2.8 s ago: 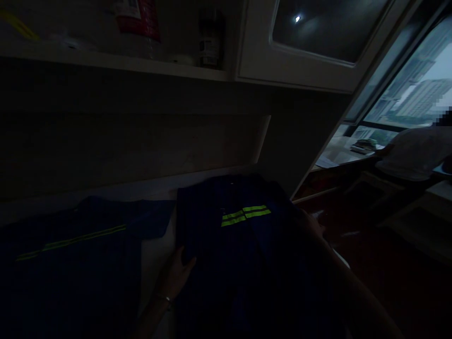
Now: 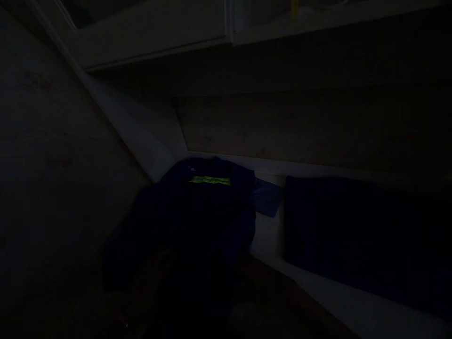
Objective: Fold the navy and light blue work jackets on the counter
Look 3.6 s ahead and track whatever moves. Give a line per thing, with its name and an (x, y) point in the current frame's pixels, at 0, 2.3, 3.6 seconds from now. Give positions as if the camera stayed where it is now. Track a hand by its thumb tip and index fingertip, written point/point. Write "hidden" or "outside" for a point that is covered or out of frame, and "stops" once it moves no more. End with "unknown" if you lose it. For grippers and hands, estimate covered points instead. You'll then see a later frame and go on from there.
navy jacket with wide reflective stripes: (198, 231) (220, 213) (249, 195)
navy jacket with wide reflective stripes: (364, 240) (364, 240) (382, 250)
left hand: (169, 283)/(177, 256) (262, 250)/(261, 241) (347, 220)/(348, 227)
right hand: (230, 301)/(217, 264) (269, 201)/(271, 194) outside/(435, 234)

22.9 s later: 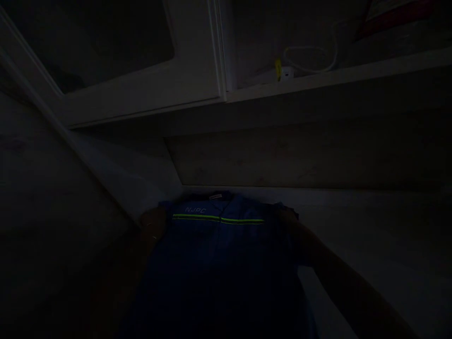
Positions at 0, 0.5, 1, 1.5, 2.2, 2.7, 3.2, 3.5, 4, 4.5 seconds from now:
light blue jacket with thin stripes: (219, 268) (224, 271) (220, 271) (214, 274) outside outside (219, 262) stops
left hand: (166, 213)/(165, 213) (203, 203)/(200, 204) (194, 244)/(196, 239) (185, 197)/(190, 186) (207, 272)/(208, 250) (221, 329)/(218, 313) unknown
right hand: (272, 209)/(274, 210) (276, 198)/(276, 194) (247, 216)/(240, 211) (242, 198)/(243, 184) outside/(246, 301) outside (320, 257)/(315, 269) (310, 257)/(312, 274) (304, 262)/(305, 277) (303, 262)/(306, 279)

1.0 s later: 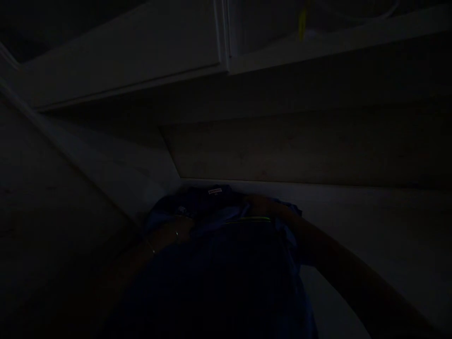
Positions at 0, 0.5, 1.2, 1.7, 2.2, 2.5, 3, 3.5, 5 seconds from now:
light blue jacket with thin stripes: (219, 268) (213, 271) outside outside (218, 263) stops
left hand: (191, 241)/(194, 235) (182, 192)/(187, 180) (205, 272)/(206, 248) (218, 330)/(216, 312) unknown
right hand: (248, 212)/(241, 206) (243, 194)/(245, 179) outside/(245, 304) outside (327, 260)/(320, 270) (315, 258)/(316, 275) (308, 263)/(308, 278) (307, 263)/(309, 280) (305, 264)/(305, 278)

